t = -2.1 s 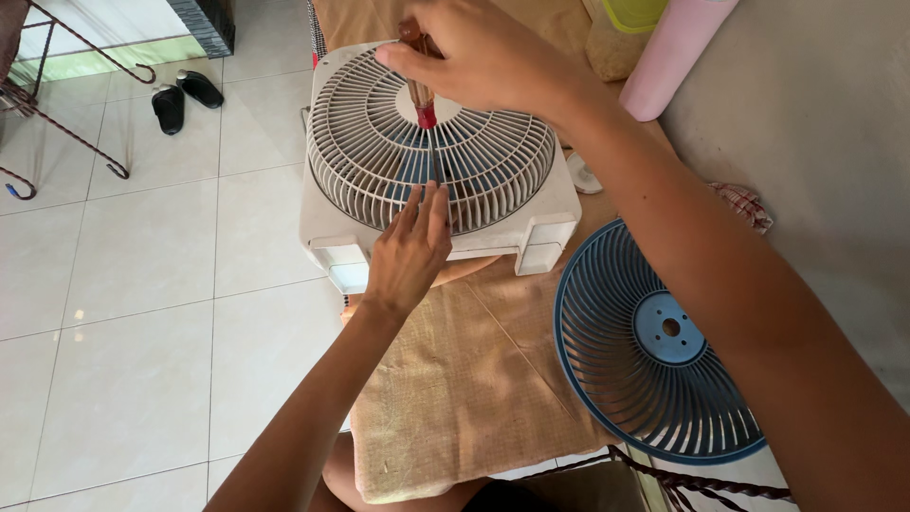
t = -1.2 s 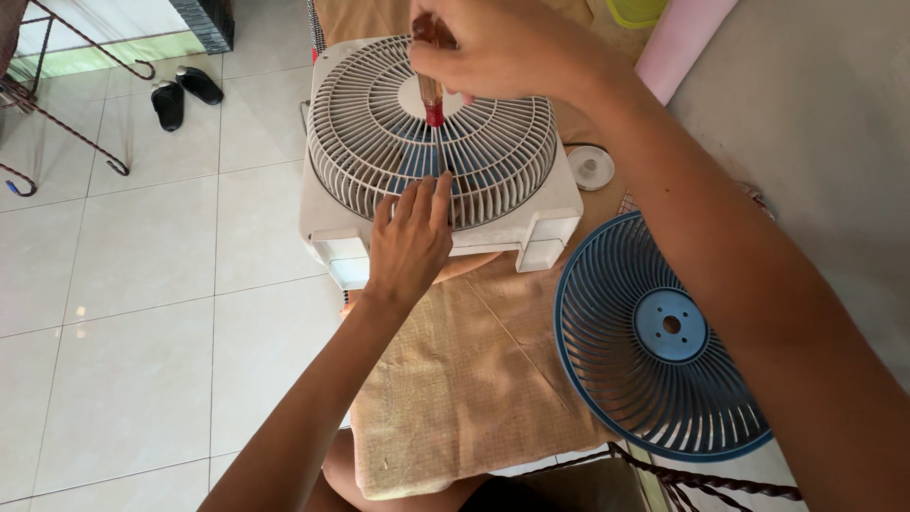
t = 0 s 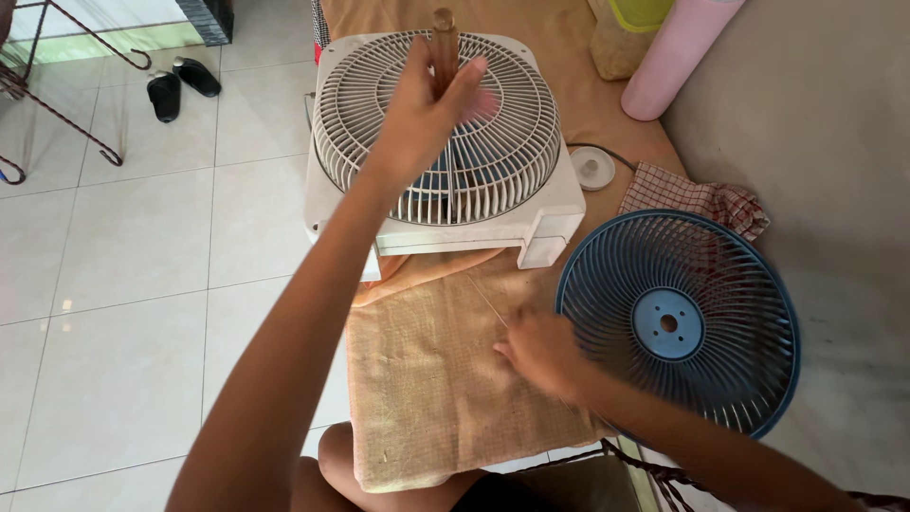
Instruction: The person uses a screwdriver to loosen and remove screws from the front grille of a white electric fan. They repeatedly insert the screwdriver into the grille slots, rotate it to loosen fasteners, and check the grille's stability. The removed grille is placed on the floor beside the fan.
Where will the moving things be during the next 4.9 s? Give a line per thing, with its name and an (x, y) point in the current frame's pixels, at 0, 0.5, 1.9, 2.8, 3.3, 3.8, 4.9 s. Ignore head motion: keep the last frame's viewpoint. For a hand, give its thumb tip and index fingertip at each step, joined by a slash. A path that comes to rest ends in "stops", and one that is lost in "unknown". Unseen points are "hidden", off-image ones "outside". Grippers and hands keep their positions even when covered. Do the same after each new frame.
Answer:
screwdriver with amber and red handle: (446, 97) (468, 97) (478, 97) (476, 94) (480, 100) (477, 101) (486, 102)
thin wooden stick: (512, 330) hidden (518, 276) (506, 294) (497, 302) (483, 309) (488, 307)
left hand: (483, 64)/(462, 68) (489, 61)/(477, 58) (483, 38)/(490, 66) (492, 43)/(499, 49) (504, 50)/(510, 63) (512, 60)/(498, 72) (499, 44)/(514, 70)
right hand: (497, 338)/(515, 328) (542, 264)/(529, 239) (507, 274)/(507, 246) (491, 276)/(493, 251) (479, 276)/(482, 256) (469, 258)/(458, 259) (469, 239)/(470, 244)

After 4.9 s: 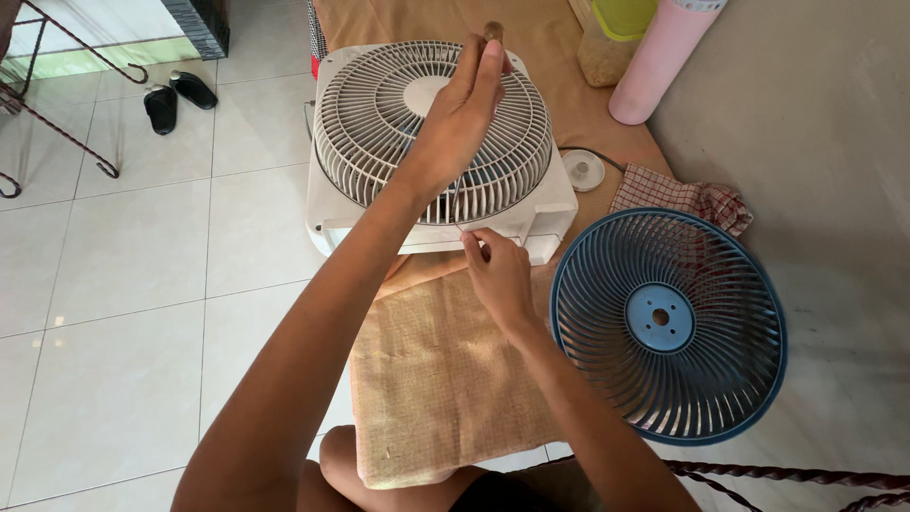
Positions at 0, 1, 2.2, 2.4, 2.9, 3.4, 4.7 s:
screwdriver with amber and red handle: (481, 102) (469, 102) (469, 90) (466, 98) (460, 99) (470, 108) (457, 99)
left hand: (493, 47)/(506, 73) (504, 65)/(482, 65) (465, 41)/(492, 40) (462, 52)/(487, 68) (455, 60)/(479, 72) (474, 75)/(491, 82) (460, 56)/(471, 67)

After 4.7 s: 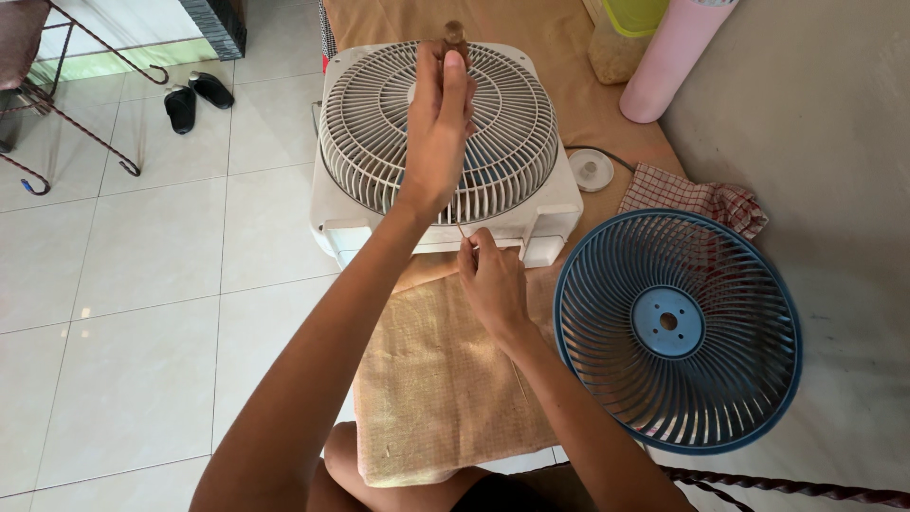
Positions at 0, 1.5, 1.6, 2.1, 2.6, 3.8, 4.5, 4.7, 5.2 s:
screwdriver with amber and red handle: (455, 100) (475, 109) (472, 109) (464, 104) stops
left hand: (457, 56)/(469, 66) (499, 87)/(483, 86) (498, 87)/(481, 84) (474, 72)/(478, 80) (464, 68)/(483, 78) (481, 71)/(485, 77) (495, 73)/(480, 77) (478, 61)/(488, 75) (486, 65)/(490, 74)

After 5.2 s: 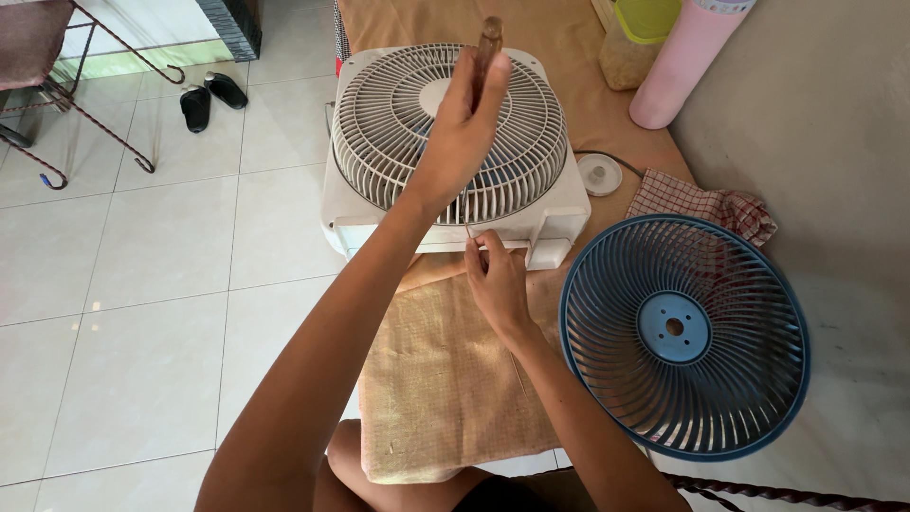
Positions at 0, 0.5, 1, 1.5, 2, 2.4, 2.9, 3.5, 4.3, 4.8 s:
thin wooden stick: (496, 313) (495, 313) (493, 313) (472, 314) (462, 317) (456, 317) (453, 317) stops
left hand: (499, 65)/(503, 75) (515, 67)/(497, 71) (515, 71)/(508, 81) (509, 66)/(516, 82) (494, 73)/(511, 87) (486, 70)/(465, 77) (494, 78)/(491, 84) (469, 72)/(490, 74) (480, 75)/(467, 84) (471, 80)/(485, 73)
right hand: (466, 243)/(469, 252) (466, 242)/(468, 252) (465, 241)/(466, 249) (456, 231)/(455, 248) stops

